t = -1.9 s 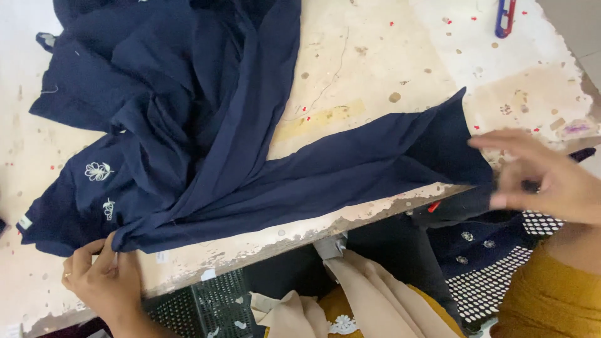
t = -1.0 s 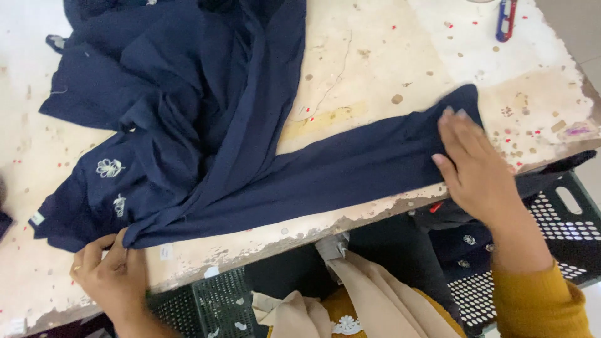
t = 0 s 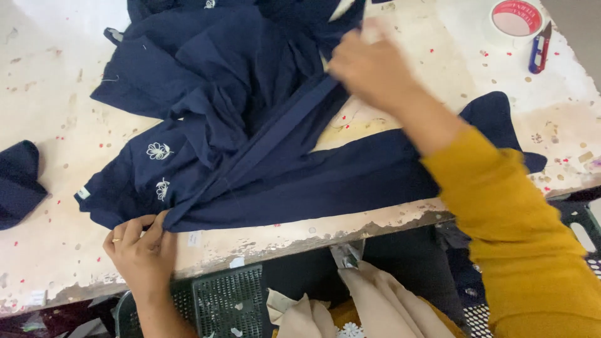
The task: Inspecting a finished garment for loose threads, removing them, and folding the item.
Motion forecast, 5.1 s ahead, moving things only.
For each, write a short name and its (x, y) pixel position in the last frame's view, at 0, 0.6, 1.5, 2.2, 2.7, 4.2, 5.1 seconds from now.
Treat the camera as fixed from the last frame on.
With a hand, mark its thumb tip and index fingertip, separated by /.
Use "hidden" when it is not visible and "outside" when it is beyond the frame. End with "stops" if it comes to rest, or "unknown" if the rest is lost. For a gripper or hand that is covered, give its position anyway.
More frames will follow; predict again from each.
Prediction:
navy shirt with white flower embroidery: (249, 127) (254, 137) (261, 136) (259, 138) (260, 137) (286, 128) (271, 149)
left hand: (167, 218)/(170, 215) (165, 220)/(172, 215) (162, 222)/(168, 212) (162, 219)/(166, 210) (162, 223)/(164, 212) (234, 205)/(237, 194) (138, 237)/(140, 231)
right hand: (352, 70)/(339, 67) (515, 172)/(491, 146) (591, 122)/(581, 110) (496, 210)/(493, 193) (586, 218)/(575, 210) unknown

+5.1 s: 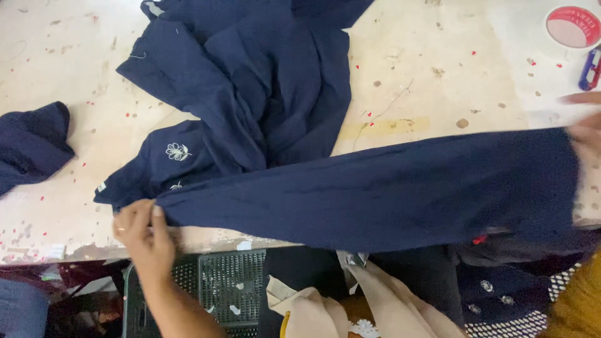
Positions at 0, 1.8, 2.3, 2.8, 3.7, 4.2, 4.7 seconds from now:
navy shirt with white flower embroidery: (296, 141) (326, 171) (331, 175) (345, 171) (328, 151) (347, 160) (335, 123)
left hand: (159, 210)/(161, 205) (130, 238)/(127, 243) (109, 233)/(112, 245) (113, 231)/(116, 242) (112, 236)/(98, 234) (19, 169)/(1, 156) (114, 191)/(125, 202)
right hand: (567, 132)/(559, 106) (552, 40)/(550, 38) (420, 115)/(425, 119) unknown

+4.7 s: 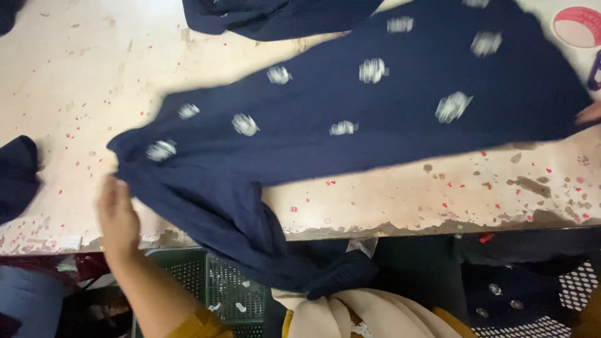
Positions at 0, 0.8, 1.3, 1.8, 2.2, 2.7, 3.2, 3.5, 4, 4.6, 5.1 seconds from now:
navy shirt with white flower embroidery: (338, 117) (346, 127) (353, 128) (401, 117) (386, 124) (354, 140) (355, 143) (356, 145) (354, 148) (355, 146) (355, 142)
left hand: (121, 182)/(131, 193) (158, 190)/(170, 187) (130, 178)/(137, 180) (430, 182)/(439, 133) (351, 157)/(366, 126) (289, 227)/(284, 210) (265, 195)/(269, 188) (260, 202)/(274, 203) (258, 207)/(277, 199) (285, 225)/(271, 201) (265, 193)/(269, 198)

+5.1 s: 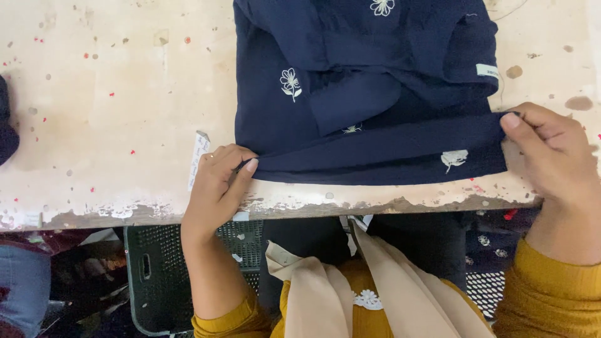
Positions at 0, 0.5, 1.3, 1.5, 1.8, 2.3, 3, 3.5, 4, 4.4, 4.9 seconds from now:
navy shirt with white flower embroidery: (368, 94) (346, 169) outside outside hidden hidden hidden hidden hidden hidden hidden
navy shirt with white flower embroidery: hidden hidden hidden hidden hidden hidden outside (382, 3) hidden (527, 120) hidden
left hand: (253, 162)/(259, 166) (187, 243)/(200, 244) (513, 209)/(520, 180) (501, 201)/(507, 169) (460, 175)/(482, 157) (290, 36)/(298, 6) (186, 16)/outside (316, 217)/(339, 173) (257, 183)/(271, 173) (378, 228)/(335, 220) (117, 142)/(177, 84)
right hand: (506, 122)/(501, 130) (502, 262)/(485, 251) unknown

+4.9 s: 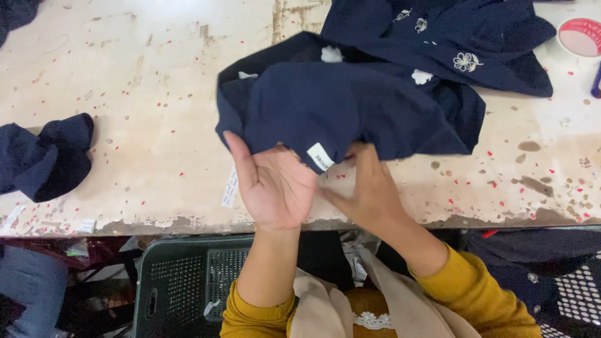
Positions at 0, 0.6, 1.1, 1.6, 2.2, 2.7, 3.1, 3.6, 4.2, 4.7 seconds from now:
navy shirt with white flower embroidery: (385, 84) (375, 105) (393, 119) (358, 153) (355, 201) (298, 61) (317, 120) (318, 123) (314, 128) (312, 134)
left hand: (215, 138)/(262, 104) (219, 176)/(215, 159) (228, 181)/(234, 183) (187, 151)/(169, 128) (291, 142)/(304, 140) (161, 145)/(140, 138) (253, 209)/(244, 214) (332, 215)/(327, 172) (268, 215)/(244, 168) (260, 213)/(229, 173)
right hand: (325, 190)/(349, 153) (442, 49)/(443, 34) (438, 206)/(433, 179) (553, 57)/(519, 38) (425, 211)/(409, 212) unknown

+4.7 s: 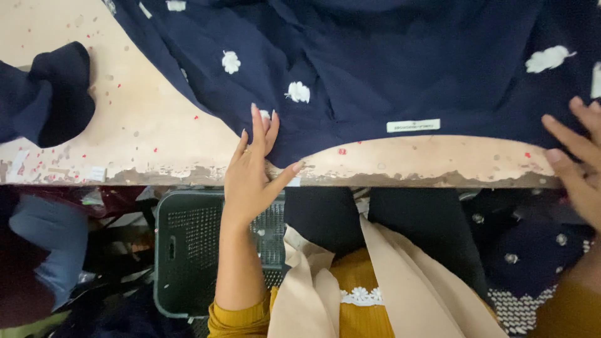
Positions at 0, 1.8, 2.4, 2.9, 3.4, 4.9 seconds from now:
navy shirt with white flower embroidery: (376, 61) (387, 57) (385, 58) (383, 56) (386, 36) outside
left hand: (301, 164)/(264, 112) (254, 98)/(275, 111) (256, 107)/(276, 115) (260, 82)/(257, 96) (435, 144)/(417, 138) (491, 76)/(490, 52)

